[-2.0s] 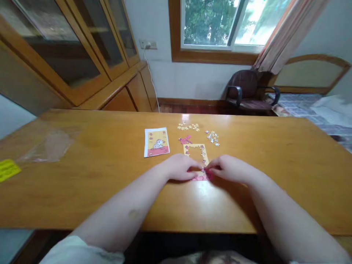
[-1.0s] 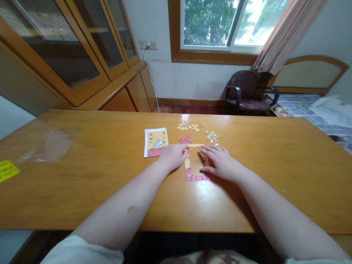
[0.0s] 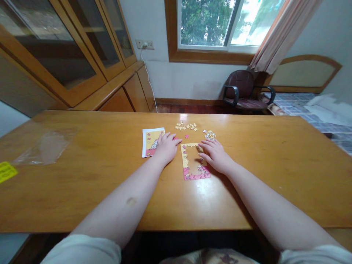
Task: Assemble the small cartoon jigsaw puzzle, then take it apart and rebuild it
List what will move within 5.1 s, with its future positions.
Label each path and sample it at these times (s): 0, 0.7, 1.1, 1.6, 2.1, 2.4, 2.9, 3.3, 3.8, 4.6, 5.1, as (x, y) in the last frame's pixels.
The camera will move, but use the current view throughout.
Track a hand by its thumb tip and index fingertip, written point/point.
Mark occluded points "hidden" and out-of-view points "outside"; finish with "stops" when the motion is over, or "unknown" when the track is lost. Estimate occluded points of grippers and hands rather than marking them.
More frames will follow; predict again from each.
pink and white puzzle piece: (178, 141) (178, 142) (196, 152) (197, 153) (196, 153) (197, 154) (197, 154) (196, 163) (196, 167) stops
left hand: (177, 144)/(181, 141) (177, 143)/(179, 145) (193, 155)/(199, 155) (196, 156)/(194, 155) (194, 154)/(198, 150) (193, 154)/(194, 155) (194, 156)/(193, 156) (194, 162)/(194, 163) (195, 168)/(193, 169) (195, 168)/(193, 168) (195, 168)/(195, 167)
right hand: (200, 154)/(198, 145) (200, 153)/(197, 146) (197, 157)/(197, 155) (197, 156)/(197, 157) (197, 156)/(196, 157) (198, 155)/(198, 156) (197, 156)/(198, 155) (198, 165)/(199, 164) (198, 170)/(198, 170) (207, 164)/(214, 167) (206, 166)/(206, 167)

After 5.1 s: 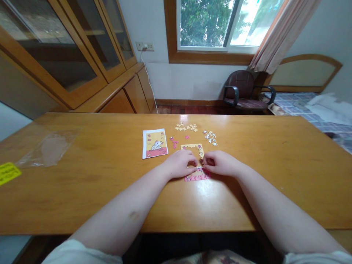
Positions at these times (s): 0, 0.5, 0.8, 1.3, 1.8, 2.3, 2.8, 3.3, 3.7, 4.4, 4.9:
pink puzzle piece with dark markings: (172, 138) (172, 138) (171, 137) (171, 139) (170, 140) (169, 139) (169, 140) (183, 147) (196, 160) (197, 155) (197, 156)
left hand: (195, 169)/(196, 168) (170, 141)/(172, 139) (170, 141)/(173, 136) (171, 140)/(172, 140) (170, 141)/(171, 141) (170, 140)/(170, 140) (170, 141)/(169, 140) (183, 148)/(185, 148) (195, 162)/(192, 161) (160, 145)/(164, 144) (180, 145)/(181, 147)
right hand: (206, 167)/(206, 167) (202, 161)/(203, 162) (201, 160)/(202, 162) (200, 160)/(200, 162) (200, 160)/(200, 163) (200, 160)/(200, 163) (200, 160)/(200, 163) (200, 160)/(199, 163) (198, 163)/(196, 162) (198, 157)/(195, 153) (197, 161)/(194, 154)

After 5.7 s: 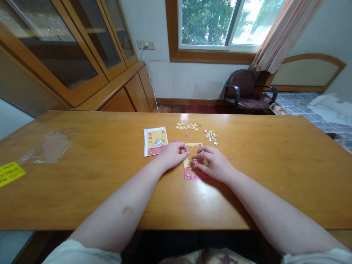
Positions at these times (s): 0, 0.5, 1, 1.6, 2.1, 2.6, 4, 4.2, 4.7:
left hand: (189, 154)/(187, 155) (189, 165)/(185, 163) stops
right hand: (195, 164)/(194, 160) (192, 172)/(192, 168) (192, 173)/(191, 168) (191, 171)/(192, 168) (191, 170)/(191, 168) (195, 166)/(194, 167) (191, 171)/(192, 169) stops

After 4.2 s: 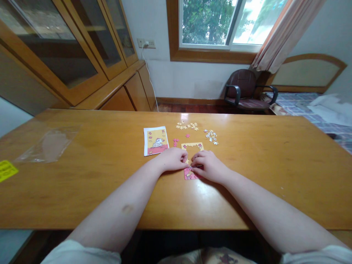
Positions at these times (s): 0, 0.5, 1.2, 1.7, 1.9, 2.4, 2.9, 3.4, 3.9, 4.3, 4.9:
pink puzzle piece: (175, 140) (175, 140) (175, 140) (174, 140) (174, 140) (174, 140) (172, 140) (176, 141) (197, 155) (200, 158) (201, 170)
left hand: (187, 166)/(183, 164) (188, 165)/(182, 163) (172, 141)/(176, 140) (172, 140)/(175, 139) (173, 141)/(177, 138) (173, 142)/(175, 143) (172, 141)/(171, 140) (176, 142)/(178, 140) (194, 156)/(193, 156) (196, 159)/(196, 158) (196, 174)/(198, 175)
right hand: (191, 170)/(192, 168) (191, 170)/(191, 169) (197, 157)/(197, 159) (199, 155)/(198, 158) (199, 154)/(199, 157) (199, 154)/(199, 158) (199, 154)/(199, 158) (199, 154)/(199, 157) (198, 159)/(198, 155) (200, 161)/(201, 161) (205, 172)/(204, 172)

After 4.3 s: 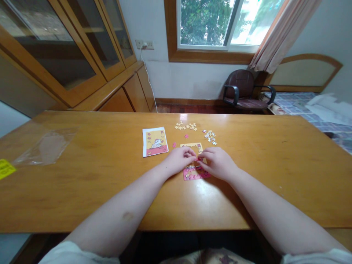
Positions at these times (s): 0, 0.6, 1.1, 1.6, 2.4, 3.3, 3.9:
pink puzzle piece: (199, 158) (200, 170) stops
left hand: (195, 159)/(195, 158) (196, 174)/(197, 176) (196, 176)/(198, 177) (196, 177)/(201, 177) (196, 177)/(200, 176) (175, 147)/(179, 141) (175, 145)/(178, 145)
right hand: (199, 161)/(200, 162) (204, 173)/(204, 173) (203, 173)/(204, 172) (207, 174)/(209, 178) (207, 172)/(210, 177) (205, 167)/(205, 172) (202, 167)/(199, 169)

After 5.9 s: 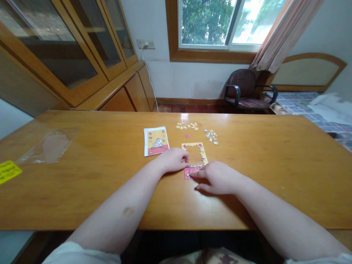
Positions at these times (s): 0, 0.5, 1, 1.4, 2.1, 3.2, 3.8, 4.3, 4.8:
pink puzzle piece: (188, 136) (188, 136) (188, 136) (188, 136) (192, 134) (205, 174) (200, 173) (197, 172) (196, 172)
left hand: (187, 165)/(186, 165) (184, 167)/(190, 172) (185, 168)/(190, 173) (181, 143)/(183, 146) (183, 144)/(184, 147) stops
right hand: (199, 189)/(192, 178) (201, 179)/(202, 180) (199, 179)/(199, 180) (200, 150)/(195, 149) (194, 137)/(192, 135) (210, 175)/(206, 176) (207, 182)/(201, 174) (204, 183)/(199, 174) (203, 184)/(198, 174)

